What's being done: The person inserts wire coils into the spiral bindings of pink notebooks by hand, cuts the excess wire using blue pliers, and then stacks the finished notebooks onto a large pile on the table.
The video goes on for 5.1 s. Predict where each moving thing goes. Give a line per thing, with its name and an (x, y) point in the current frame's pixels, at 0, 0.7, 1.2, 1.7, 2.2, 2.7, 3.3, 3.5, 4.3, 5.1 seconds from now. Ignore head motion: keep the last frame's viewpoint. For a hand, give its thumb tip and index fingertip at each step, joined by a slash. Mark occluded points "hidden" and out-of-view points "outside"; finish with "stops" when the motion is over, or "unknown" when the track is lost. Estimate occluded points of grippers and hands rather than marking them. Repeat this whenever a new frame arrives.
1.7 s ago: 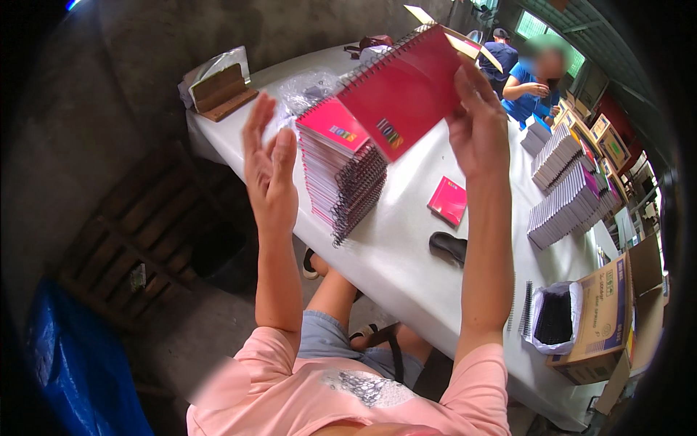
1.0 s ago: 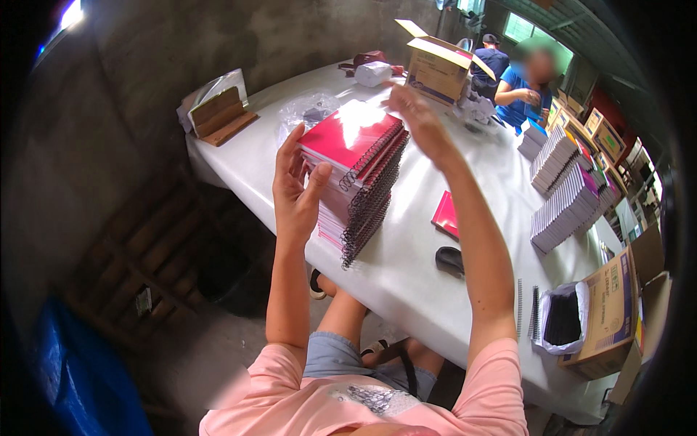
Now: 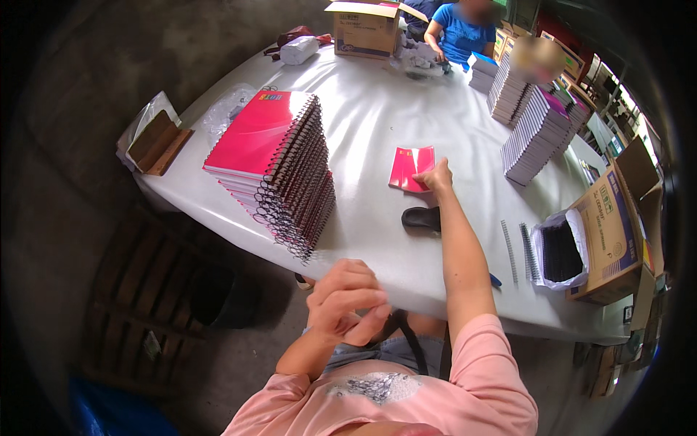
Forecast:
pink spiral notebook: (412, 169) (415, 245) (412, 248) (411, 243) (408, 255) (409, 254) (408, 248) (405, 248) (409, 245) (397, 222)
black rubber pad: (423, 219) (423, 219) (423, 219) (423, 219) (421, 219) (460, 253) (437, 229) (426, 224) (443, 208) (440, 218)
blue-handled pliers: (494, 280) (494, 280) (494, 280) (494, 280) (494, 280) (494, 280) (494, 280) (494, 280) (494, 280) (413, 264)
black wire coil: (509, 252) (506, 228) (460, 250) (443, 252) (445, 282) (462, 273) (426, 255) (417, 251) (413, 238) (405, 221)
left hand: (387, 309)/(377, 291) (437, 259)/(413, 234) (428, 253)/(411, 238) (432, 259)/(414, 229) (422, 266)/(405, 245) (427, 269)/(402, 247) (420, 257)/(394, 229) (418, 255)/(381, 216) (403, 237)/(378, 218) (388, 242)/(358, 211)
right hand: (411, 175)/(439, 157) (489, 230)/(502, 209) (448, 253)/(446, 239) (443, 254)/(438, 236) (438, 228)/(427, 208) (449, 254)/(443, 249) (437, 239)/(426, 227) (430, 233)/(419, 221) (454, 222)/(453, 203) (406, 282)/(412, 254)

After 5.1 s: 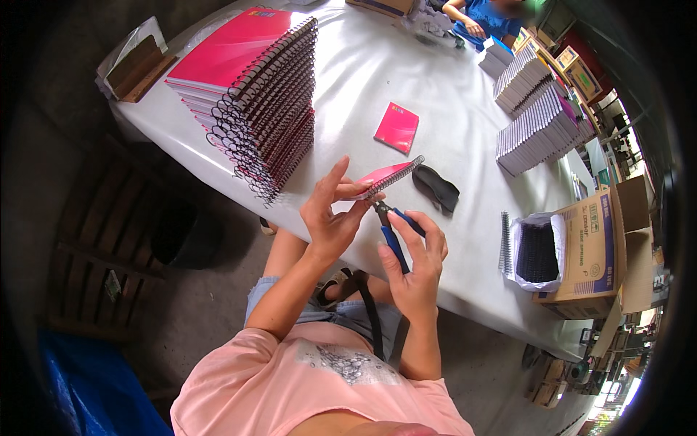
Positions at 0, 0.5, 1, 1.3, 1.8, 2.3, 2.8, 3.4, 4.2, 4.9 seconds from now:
pink spiral notebook: (383, 179) (380, 186) (426, 183) outside (222, 49) stops
pink spiral notebook: (396, 129) (396, 129) (396, 129) (396, 129) (396, 129) (403, 129) (385, 117) (370, 221) (394, 229) (393, 227)
blue-handled pliers: (394, 228) (414, 238) hidden hidden hidden hidden (460, 254) stops
black wire coil: (394, 178) (392, 169) (426, 143) (354, 93) (207, 30) (206, 33) (206, 33) hidden hidden hidden
black wire coil: hidden hidden hidden hidden hidden hidden hidden (516, 242) (508, 224) (441, 243)
left hand: (368, 198)/(343, 157) (363, 180)/(307, 141) (348, 240)/(282, 170) (167, 106)/(133, 72) (213, 87)/(180, 53) (119, 297)/(78, 270) (255, 279)/(294, 322) (376, 274)/(391, 236) (417, 240)/(396, 219) (411, 238)/(396, 219)
right hand: (381, 246)/(393, 217) (411, 251)/(418, 229) (464, 173)/(479, 146) outside (273, 11)/(281, 2) (393, 126)/(424, 126) (374, 130)/(390, 115) (393, 232)/(391, 208) (518, 222)/(517, 205) (425, 242)/(423, 231)

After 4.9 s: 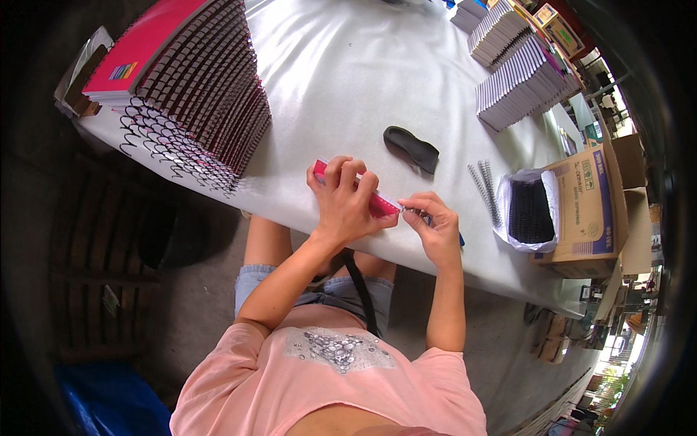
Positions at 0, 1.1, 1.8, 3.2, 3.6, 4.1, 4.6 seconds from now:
black rubber pad: (412, 148) (435, 160) (462, 164) (464, 180) (400, 225) (411, 203) (433, 210)
black wire coil: (419, 214) (415, 232) (403, 208) (421, 230) (414, 210) (409, 238) (392, 220)
left hand: (390, 208)/(370, 189) (393, 224)/(361, 197) (387, 214)/(371, 197) (390, 215)/(371, 199) (382, 209)/(370, 194) (384, 225)/(366, 203) (378, 217)/(354, 189)
right hand: (405, 211)/(402, 199) (435, 177)/(431, 167) (453, 186)/(460, 168) (451, 203)/(458, 191) (392, 244)/(402, 237) (407, 212)/(400, 201) (405, 208)/(398, 197)

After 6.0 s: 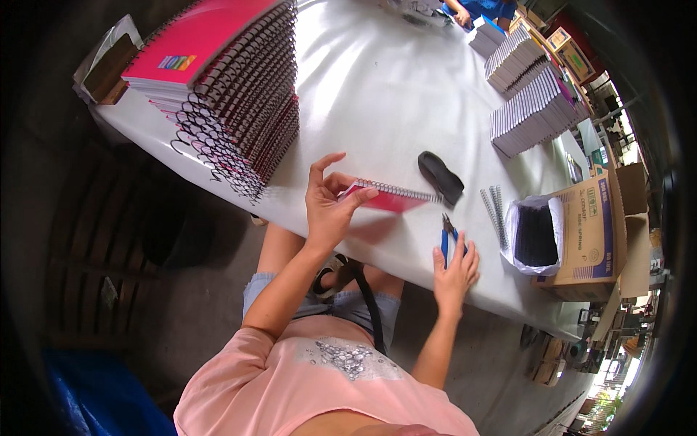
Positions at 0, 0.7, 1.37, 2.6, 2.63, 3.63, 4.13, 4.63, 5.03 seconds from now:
pink spiral notebook: (383, 197) (380, 172) (394, 187) (217, 23) (218, 24) (239, 25) hidden hidden hidden
tall stack of pink spiral notebooks: (231, 98) (231, 98) (231, 98) (231, 98) (231, 98) (246, 90) (244, 119) (229, 163) (229, 163)
blue-handled pliers: (449, 235) (388, 229) (445, 236) hidden hidden (440, 249) (440, 249) (440, 249) (442, 243)
black wire coil: (399, 191) (394, 171) (407, 161) (266, 31) (266, 32) (285, 31) hidden hidden hidden
left hand: (373, 189)/(344, 158) (364, 195)/(331, 156) (344, 177)/(298, 142) (196, 70)/(167, 33) (196, 68)/(169, 32) (246, 177)/(223, 146) (232, 173)/(225, 156) (217, 203)/(198, 170) (251, 198)/(240, 187)
right hand: (441, 248)/(468, 229) (379, 248)/(395, 213) (434, 238)/(457, 215) outside outside (291, 157)/(287, 109) (292, 177)/(297, 140) (428, 222)/(462, 188) (437, 239)/(454, 220)

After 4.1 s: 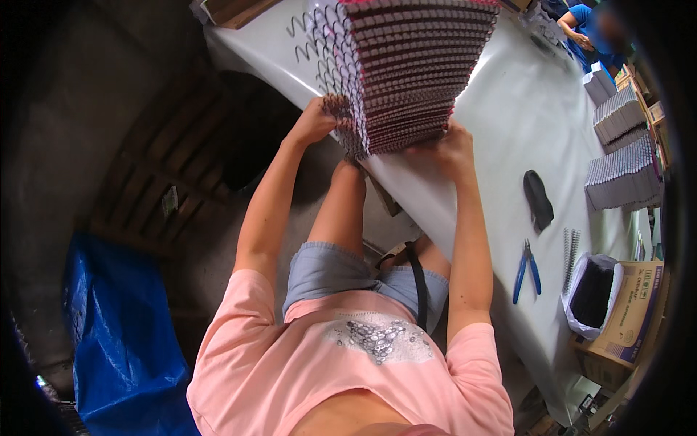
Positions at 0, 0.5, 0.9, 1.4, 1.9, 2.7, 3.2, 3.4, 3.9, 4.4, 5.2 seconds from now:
tall stack of pink spiral notebooks: (403, 74) (400, 101) stops
blue-handled pliers: (527, 267) (527, 267) (524, 261) (492, 255) (397, 195) (387, 176) (390, 178) (384, 176) (394, 179) stops
black wire offcuts: hidden hidden hidden hidden hidden hidden hidden hidden (339, 169) (336, 160) (343, 153)
left hand: (355, 124)/(353, 106) (334, 145)/(322, 109) (368, 153)/(360, 139) (369, 151)/(356, 136) (358, 154)/(356, 143) (364, 159)/(361, 151) (358, 159)/(359, 151) (358, 160)/(358, 152) (330, 157)/(344, 149) (354, 148)/(356, 145) (340, 153)/(347, 147)
right hand: (412, 149)/(427, 117) (514, 239)/(554, 220) (514, 260)/(534, 249) (475, 248)/(497, 231) (394, 197)/(411, 174) (393, 186)/(402, 169) (391, 182)/(405, 162) (387, 184)/(396, 164) (396, 187)/(407, 163) (391, 182)/(398, 161) (394, 185)/(398, 163)

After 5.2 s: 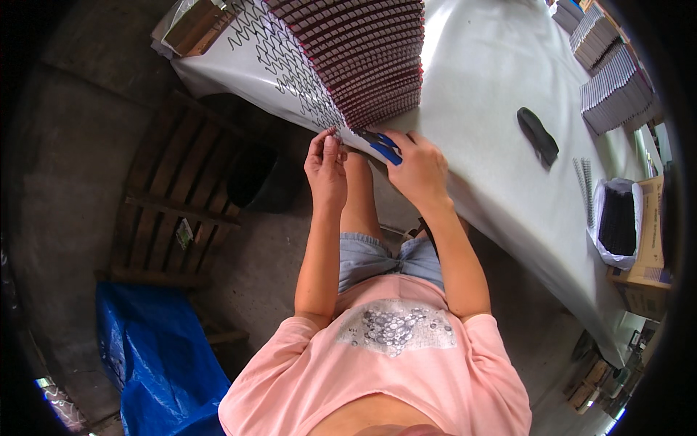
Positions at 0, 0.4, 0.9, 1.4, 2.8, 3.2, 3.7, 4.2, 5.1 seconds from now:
blue-handled pliers: (379, 145) (375, 140) (375, 142) (373, 138) (378, 136) (375, 135) (369, 134) (389, 139) (369, 131)
black wire offcuts: (330, 138) (324, 141) (324, 139) (323, 142) (316, 138) (317, 141) (318, 141) (328, 166) (314, 133)
left hand: (327, 138)/(332, 131) (331, 128)/(333, 124) (337, 123)/(338, 120) (336, 127)/(337, 122) (329, 122)/(328, 112) (333, 124)/(328, 115) (334, 125)/(331, 117) (311, 146)/(326, 140) (323, 112)/(323, 106)
right hand: (388, 157)/(386, 133) (384, 149)/(386, 120) (384, 153)/(383, 131) (384, 147)/(382, 124) (384, 151)/(383, 124) (381, 146)/(386, 111) (378, 143)/(379, 116) (393, 153)/(393, 119) (378, 139)/(379, 115)

